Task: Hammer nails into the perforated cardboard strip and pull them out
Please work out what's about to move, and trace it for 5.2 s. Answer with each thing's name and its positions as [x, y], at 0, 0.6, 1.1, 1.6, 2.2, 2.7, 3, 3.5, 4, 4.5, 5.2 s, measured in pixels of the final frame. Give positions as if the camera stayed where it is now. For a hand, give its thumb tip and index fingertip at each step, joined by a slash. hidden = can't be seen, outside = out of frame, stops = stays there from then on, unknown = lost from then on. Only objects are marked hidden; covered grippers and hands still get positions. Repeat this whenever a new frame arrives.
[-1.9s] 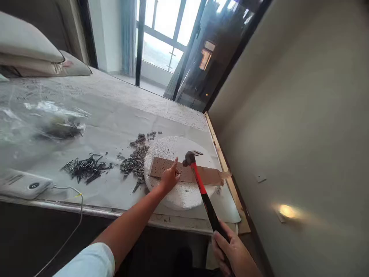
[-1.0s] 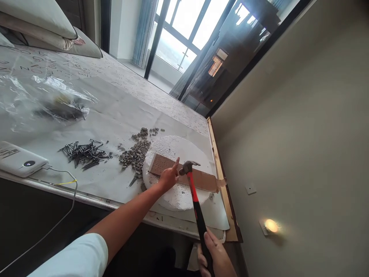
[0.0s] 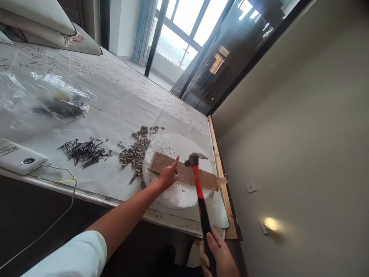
red and black claw hammer: [202, 203] [207, 200] [195, 207] [203, 205] [199, 207] [206, 203] [202, 203] [204, 204] [205, 206] [203, 211] [205, 204]
left hand: [177, 175]/[178, 156] [178, 174]/[179, 156] [178, 176]/[179, 156] [178, 175]/[180, 156] [177, 175]/[180, 157] [177, 175]/[180, 157] [176, 174]/[179, 157] [179, 174]/[178, 156] [182, 172]/[180, 174] [182, 171]/[181, 174] [180, 172]/[179, 176]
right hand: [207, 233]/[196, 228] [208, 232]/[200, 223] [203, 234]/[193, 227] [207, 237]/[195, 227] [206, 237]/[194, 227] [209, 236]/[199, 223] [208, 236]/[197, 222] [214, 236]/[200, 226] [206, 225]/[202, 234] [204, 216]/[198, 217] [198, 212]/[205, 216]

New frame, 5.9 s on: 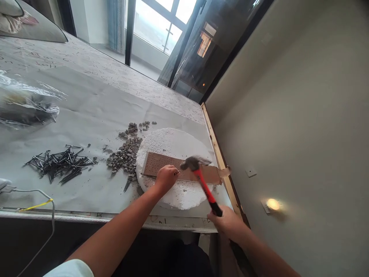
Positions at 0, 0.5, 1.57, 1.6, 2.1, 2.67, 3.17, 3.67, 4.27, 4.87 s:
red and black claw hammer: [214, 205] [220, 203] [208, 205] [210, 203] [210, 209] [194, 206] [207, 212] [212, 215] [220, 220] [217, 220]
left hand: [179, 173]/[178, 177] [178, 175]/[178, 178] [146, 158]/[148, 153] [145, 157]/[147, 153] [126, 184]/[122, 185] [125, 181]/[123, 181] [155, 167]/[155, 165] [179, 166]/[176, 168] [185, 170]/[183, 174] [183, 171]/[182, 175]
right hand: [210, 215]/[217, 219] [212, 212]/[216, 216] [205, 215]/[207, 217] [205, 213]/[207, 215] [200, 220]/[207, 223] [185, 216]/[186, 219] [198, 221]/[198, 225] [204, 226]/[202, 227] [217, 232]/[214, 240] [213, 233]/[210, 240]

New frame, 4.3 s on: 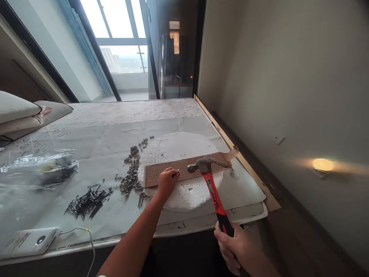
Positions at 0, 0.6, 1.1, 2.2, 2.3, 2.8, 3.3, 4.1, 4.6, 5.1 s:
red and black claw hammer: [220, 213] [218, 214] [210, 214] [209, 202] [208, 205] [208, 202] [199, 209] [197, 213] [196, 205] [208, 204]
left hand: [179, 173]/[181, 177] [179, 174]/[180, 177] [178, 177]/[179, 181] [177, 179]/[180, 184] [177, 180]/[179, 185] [167, 174]/[168, 173] [121, 180]/[125, 177] [141, 211]/[139, 209] [140, 208]/[139, 208] [146, 195]/[151, 187]
right hand: [213, 228]/[220, 236] [211, 230]/[218, 237] [204, 230]/[213, 235] [209, 216]/[215, 219] [210, 217]/[216, 220] [204, 217]/[210, 220] [197, 224]/[203, 224] [189, 227]/[200, 225] [186, 219]/[198, 217] [197, 215]/[207, 217]

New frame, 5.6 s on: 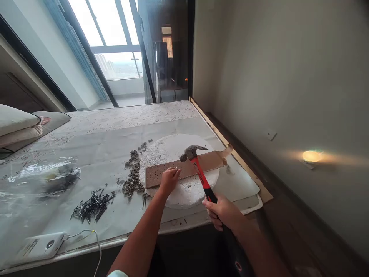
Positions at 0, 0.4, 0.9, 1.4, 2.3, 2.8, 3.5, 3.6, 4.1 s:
red and black claw hammer: [209, 193] [212, 194] [211, 195] [209, 199] [208, 195] [210, 194] [207, 197] [207, 199] [199, 206]
left hand: [180, 169]/[177, 179] [183, 170]/[180, 180] [184, 172]/[184, 177] [183, 173]/[186, 175] [181, 177]/[186, 177] [181, 177]/[184, 176] [168, 174]/[173, 164] [168, 174]/[172, 164] [129, 182]/[132, 176]
right hand: [199, 201]/[207, 203] [203, 202]/[209, 205] [203, 204]/[210, 207] [204, 211]/[212, 214] [204, 211]/[211, 213] [205, 209]/[212, 211] [203, 211]/[209, 214] [203, 211]/[210, 215] [191, 217]/[202, 222]

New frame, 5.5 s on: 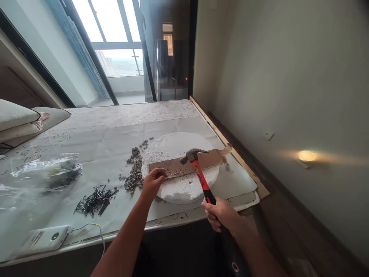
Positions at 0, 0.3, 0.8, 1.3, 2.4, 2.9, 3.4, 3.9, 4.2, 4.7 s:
red and black claw hammer: [208, 193] [214, 191] [217, 192] [215, 192] hidden [206, 194] [214, 187] [206, 194] [209, 194] [204, 198]
left hand: [165, 177]/[166, 172] [181, 168]/[180, 159] [182, 167]/[180, 154] [182, 167]/[179, 153] [183, 170]/[176, 155] [183, 172]/[177, 156] [183, 173]/[177, 156] [166, 168]/[154, 154] [146, 170]/[137, 157] [135, 190]/[136, 188]
right hand: [199, 203]/[206, 205] [207, 201]/[213, 205] [211, 202]/[217, 208] [210, 205]/[216, 209] unknown

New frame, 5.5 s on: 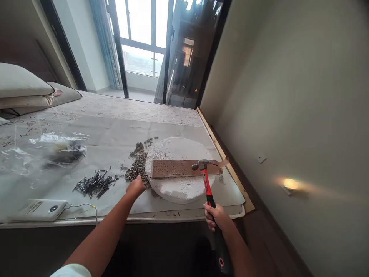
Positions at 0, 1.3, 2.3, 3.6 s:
red and black claw hammer: [210, 200] [218, 199] [217, 201] [209, 191]
left hand: [141, 188]/[141, 183] [189, 168]/[188, 156] [189, 169]/[188, 156] [187, 172]/[183, 156]
right hand: [203, 203]/[208, 209] [213, 206]/[216, 214] [212, 207]/[215, 215] [209, 199]/[214, 203]

